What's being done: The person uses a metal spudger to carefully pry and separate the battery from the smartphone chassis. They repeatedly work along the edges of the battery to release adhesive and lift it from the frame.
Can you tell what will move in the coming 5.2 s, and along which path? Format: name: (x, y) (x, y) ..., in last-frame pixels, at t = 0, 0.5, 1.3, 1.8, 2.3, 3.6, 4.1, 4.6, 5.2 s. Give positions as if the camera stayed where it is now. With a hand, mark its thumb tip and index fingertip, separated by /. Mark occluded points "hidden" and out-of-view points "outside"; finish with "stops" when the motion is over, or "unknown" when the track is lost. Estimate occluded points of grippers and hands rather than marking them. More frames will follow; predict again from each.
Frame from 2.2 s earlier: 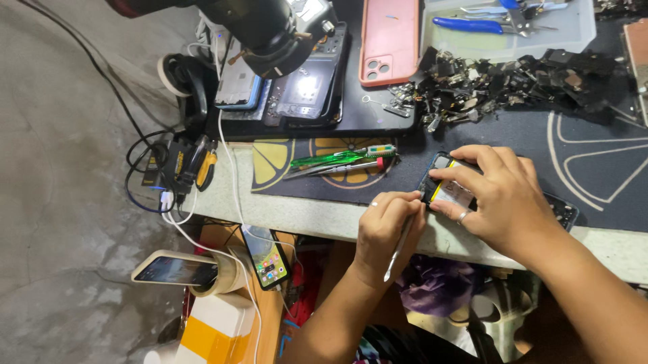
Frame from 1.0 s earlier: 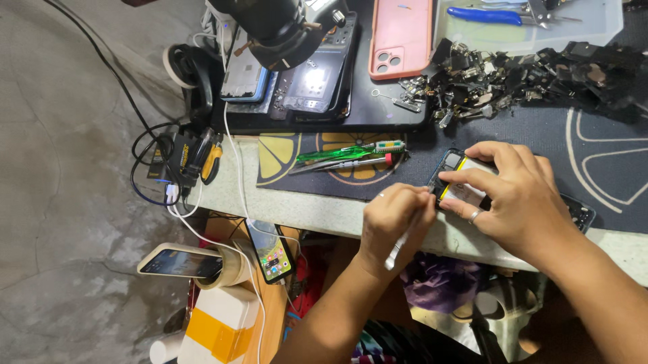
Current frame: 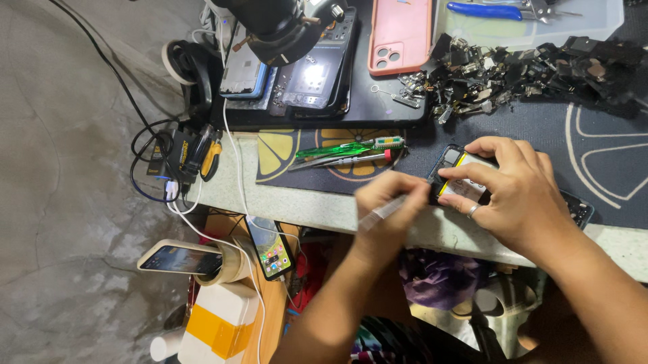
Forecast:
silver metal spudger: (393, 206) (404, 229) (393, 195) (404, 227) (413, 233) (406, 228) (417, 231) (396, 223) (415, 230)
left hand: (423, 189)/(420, 188) (430, 199)/(422, 199) (426, 182)/(421, 182) (426, 204)/(424, 194) (430, 206)/(428, 202) (424, 205)/(420, 199) (432, 204)/(429, 201) (421, 199)/(415, 194) (431, 201)/(425, 200)

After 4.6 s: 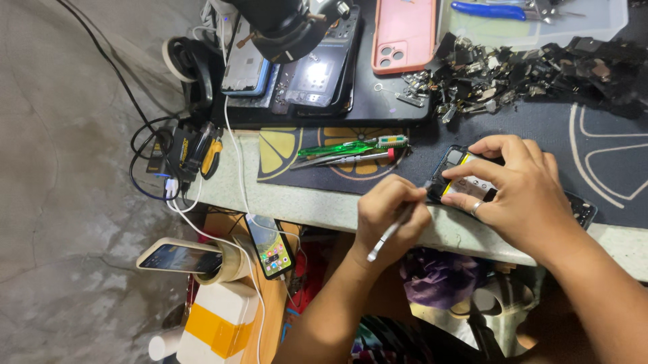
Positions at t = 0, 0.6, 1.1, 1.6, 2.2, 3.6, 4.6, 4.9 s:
silver metal spudger: (398, 221) (417, 228) (393, 212) (406, 228) (405, 215) (409, 229) stops

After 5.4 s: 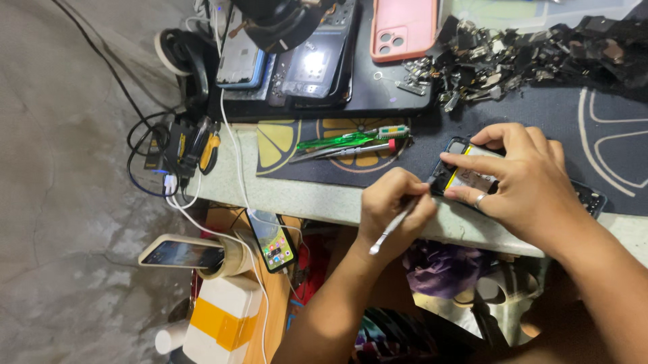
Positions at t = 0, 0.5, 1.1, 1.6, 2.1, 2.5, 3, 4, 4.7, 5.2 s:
silver metal spudger: (401, 217) (415, 214) (408, 220) (410, 209) (411, 209) (408, 203) (404, 216) (401, 220) (407, 220) (406, 222)
right hand: (451, 200)/(448, 162) (454, 200)/(448, 165) (450, 202)/(447, 165) (451, 203)/(445, 168) (452, 202)/(447, 166) (451, 203)/(446, 169) (450, 206)/(449, 162) (451, 204)/(458, 152) (451, 207)/(452, 160) (450, 204)/(456, 153)

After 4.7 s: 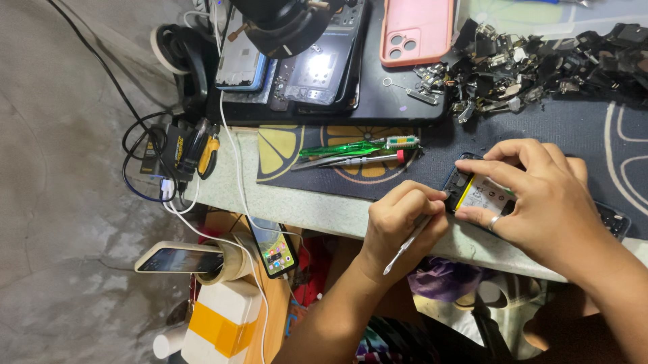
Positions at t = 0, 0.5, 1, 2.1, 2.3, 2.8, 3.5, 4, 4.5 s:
silver metal spudger: (415, 235) (414, 237) (404, 218) (420, 239) (418, 229) (414, 229) (417, 233) (415, 237) (384, 202)
left hand: (443, 210)/(433, 206) (442, 219)/(433, 214) (438, 197)/(426, 196) (447, 217)/(440, 209) (448, 208)/(441, 201) (440, 206)/(431, 203) (445, 204)/(435, 202) (442, 214)/(435, 210) (420, 190)/(412, 187)

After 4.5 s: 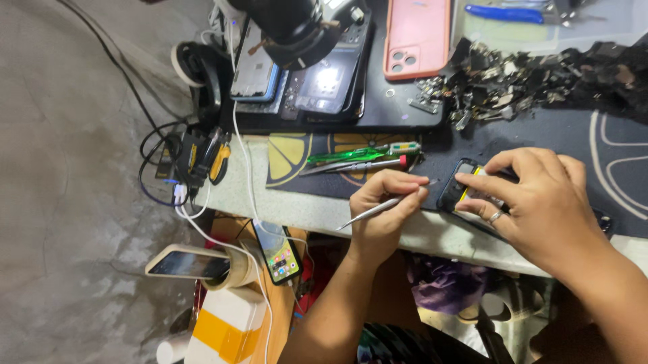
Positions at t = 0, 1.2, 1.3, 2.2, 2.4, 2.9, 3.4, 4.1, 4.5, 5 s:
silver metal spudger: (387, 204) (404, 216) (407, 222) (421, 230) (422, 236) (420, 233) (422, 233) (423, 239) (425, 238) (426, 232)
opened smartphone with exposed battery: (523, 206) (533, 211) stops
left hand: (421, 193)/(414, 190) (443, 212)/(436, 202) (440, 212)/(437, 200) (446, 211)/(440, 208) (447, 215)/(442, 211) (444, 215)/(440, 208) (445, 210)/(442, 206) stops
right hand: (467, 211)/(461, 180) (449, 171)/(448, 153) (468, 161)/(471, 161) (465, 209)/(462, 182) (465, 208)/(464, 179) (468, 207)/(465, 177) (464, 210)/(465, 179) stops

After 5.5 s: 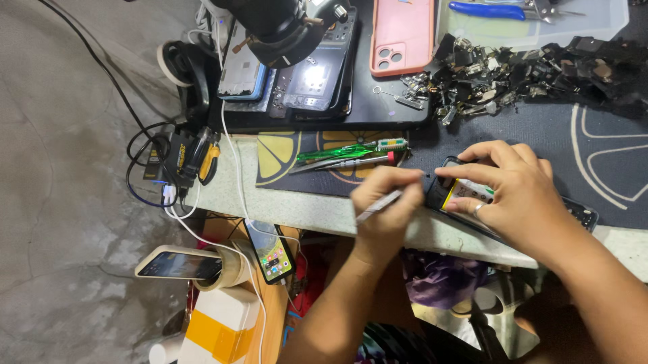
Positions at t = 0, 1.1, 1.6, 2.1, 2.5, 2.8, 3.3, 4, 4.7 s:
silver metal spudger: (392, 197) (376, 207) (383, 218) (370, 211) (407, 226) (414, 231) (413, 230) (414, 228) (420, 221)
left hand: (418, 185)/(416, 178) (403, 195)/(402, 185) (415, 220)/(418, 211) (402, 219)/(401, 208) (430, 209)/(425, 200) (434, 208)/(432, 199) (433, 205)/(429, 201) (435, 201)/(427, 201) (439, 202)/(434, 194)
right hand: (448, 209)/(441, 176) (437, 172)/(446, 167) (440, 215)/(446, 188) (496, 226)/(482, 212) (463, 229)/(471, 176) (460, 227)/(458, 179) stops

